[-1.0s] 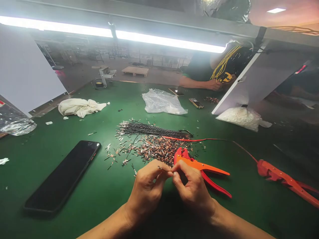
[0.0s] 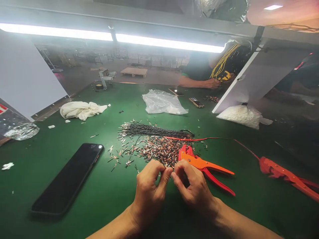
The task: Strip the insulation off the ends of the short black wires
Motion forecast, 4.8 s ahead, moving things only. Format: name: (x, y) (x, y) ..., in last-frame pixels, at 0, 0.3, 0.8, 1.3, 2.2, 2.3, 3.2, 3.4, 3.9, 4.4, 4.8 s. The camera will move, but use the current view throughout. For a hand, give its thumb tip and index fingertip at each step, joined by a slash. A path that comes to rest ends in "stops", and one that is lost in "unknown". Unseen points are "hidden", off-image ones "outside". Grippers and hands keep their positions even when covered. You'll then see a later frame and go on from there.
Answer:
orange and red wire stripper: (199, 164) (199, 164) (199, 164) (199, 164) (199, 164) (199, 164) (199, 163) (201, 163) (195, 155) (195, 150) (197, 155)
short black wire: (167, 169) (170, 169) (167, 165) (164, 162) (158, 156) (158, 156) (147, 149) (146, 149) (143, 144) (152, 138) (169, 183)
left hand: (167, 169)/(165, 181) (168, 171)/(167, 182) (168, 169)/(167, 178) (168, 168)/(167, 178) (161, 157)/(159, 165) (162, 157)/(159, 166) (157, 150)/(154, 156) (158, 152)/(155, 158) (150, 144)/(153, 147) (161, 140)/(164, 139) (175, 165)/(183, 163)
right hand: (175, 174)/(177, 178) (176, 175)/(178, 183) (175, 176)/(178, 185) (174, 175)/(178, 185) (178, 168)/(180, 177) (178, 168)/(179, 175) (208, 178)/(210, 161) (213, 175)/(214, 167) (206, 179)/(191, 167) (204, 184)/(191, 173) (209, 188)/(208, 184)

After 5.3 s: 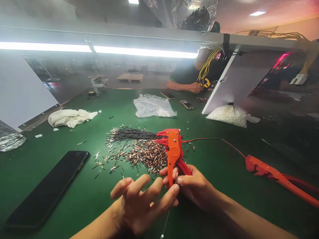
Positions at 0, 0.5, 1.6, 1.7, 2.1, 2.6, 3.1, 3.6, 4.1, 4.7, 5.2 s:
orange and red wire stripper: (174, 153) (180, 151) (186, 153) (188, 150) (187, 152) (183, 147) (176, 161) (176, 169) (178, 167) (175, 166) (177, 161)
short black wire: (168, 214) (162, 192) (157, 192) (159, 185) hidden hidden hidden hidden hidden hidden hidden
left hand: (169, 195)/(173, 190) (174, 189)/(166, 181) (168, 180)/(165, 175) (163, 180)/(161, 167) (168, 181)/(172, 174) (151, 166)/(154, 163) (150, 169)/(157, 168) (152, 170)/(163, 170) (153, 172)/(165, 171) (156, 171)/(162, 171) (150, 165)/(153, 162)
right hand: (178, 183)/(175, 182) (178, 170)/(170, 171) (181, 173)/(184, 180) (182, 168)/(184, 175) (181, 170)/(182, 174) (189, 180)/(179, 166) (194, 193)/(169, 182) (194, 196)/(179, 202) (188, 188)/(183, 202) (181, 175)/(179, 198) (186, 179)/(172, 188)

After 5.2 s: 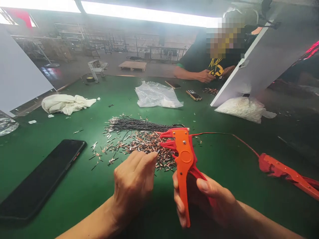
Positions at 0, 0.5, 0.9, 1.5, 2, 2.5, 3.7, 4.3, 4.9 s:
orange and red wire stripper: (185, 158) (186, 167) (186, 172) (186, 174) (186, 175) (186, 176) (191, 168) (185, 174) (189, 174)
left hand: (152, 160)/(157, 158) (145, 154)/(150, 155) (146, 153)/(152, 154) (144, 151)/(150, 152) (144, 150)/(151, 153) (147, 153)/(154, 157) (148, 152)/(154, 154) (147, 153)/(152, 155) (145, 154)/(151, 156)
right hand: (197, 180)/(177, 188) (191, 202)/(178, 202) (189, 214)/(180, 211) (191, 224)/(183, 214) (190, 224)/(183, 214) (189, 218)/(185, 216) (195, 194)/(190, 207) (194, 181)/(177, 212) (202, 183)/(181, 206)

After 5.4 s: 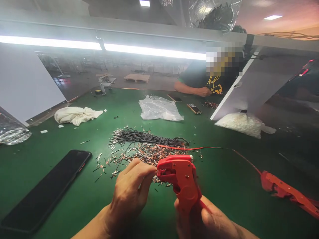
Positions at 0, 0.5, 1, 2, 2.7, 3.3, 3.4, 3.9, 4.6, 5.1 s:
orange and red wire stripper: (189, 193) (189, 195) (190, 198) (194, 192) (220, 171) (197, 185) (194, 187) (193, 190) (192, 195) (198, 192)
short black wire: (159, 171) (158, 171) hidden hidden hidden hidden (157, 164) hidden hidden hidden
left hand: (151, 171)/(157, 174) (148, 168)/(157, 173) (148, 170)/(159, 174) (151, 170)/(160, 172) (151, 169)/(156, 169) (145, 167)/(153, 166) (145, 168)/(154, 166) (142, 166)/(155, 169) (144, 167)/(155, 170) (147, 168)/(157, 168)
right hand: (205, 216)/(181, 237) (205, 222)/outside (208, 230)/outside (198, 223)/(195, 234) (201, 196)/(194, 180) (199, 217)/(182, 209) (197, 221)/(181, 213) (197, 228)/(185, 227) (192, 229)/(194, 235) (195, 220)/(197, 225)

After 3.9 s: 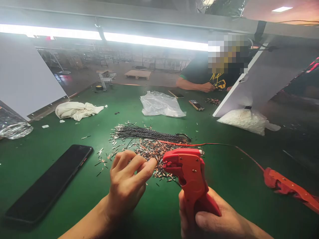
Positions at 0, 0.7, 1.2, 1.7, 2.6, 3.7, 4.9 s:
orange and red wire stripper: (195, 185) (194, 190) (200, 187) (211, 169) (204, 164) (194, 187) (198, 185)
short black wire: hidden hidden hidden hidden (184, 187) (140, 165) hidden
left hand: (144, 161)/(156, 164) (145, 161)/(156, 165) (149, 163)/(159, 163) (148, 162)/(156, 161) (173, 193)/(179, 185) (142, 159)/(156, 161) (148, 161)/(159, 165)
right hand: (199, 222)/(187, 221) (194, 223)/(196, 229) (197, 215)/(199, 220) (211, 195)/(191, 191) (192, 184)/(189, 178) (196, 229)/(185, 218) (193, 214)/(199, 217)

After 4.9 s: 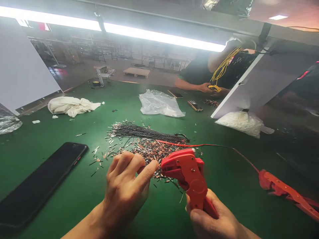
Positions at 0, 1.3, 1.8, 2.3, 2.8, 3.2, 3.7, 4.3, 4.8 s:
orange and red wire stripper: (197, 187) (210, 165) (195, 172) (189, 171) (205, 155) (205, 153) (197, 162) (195, 162) (207, 157)
left hand: (147, 162)/(158, 166) (172, 197)/(178, 188) (180, 199)/(184, 190) (183, 201)/(183, 201) (170, 192)/(175, 191) (167, 187)/(177, 181) (175, 193)/(180, 188) (174, 192)/(179, 186) (166, 184)/(170, 184)
right hand: (192, 217)/(196, 218) (194, 185)/(191, 176) (187, 192)/(185, 182) (185, 192)/(182, 180) (193, 167)/(193, 163) (192, 164)/(192, 160) (187, 185)/(184, 179) (186, 182)/(184, 178) (198, 184)/(192, 174)

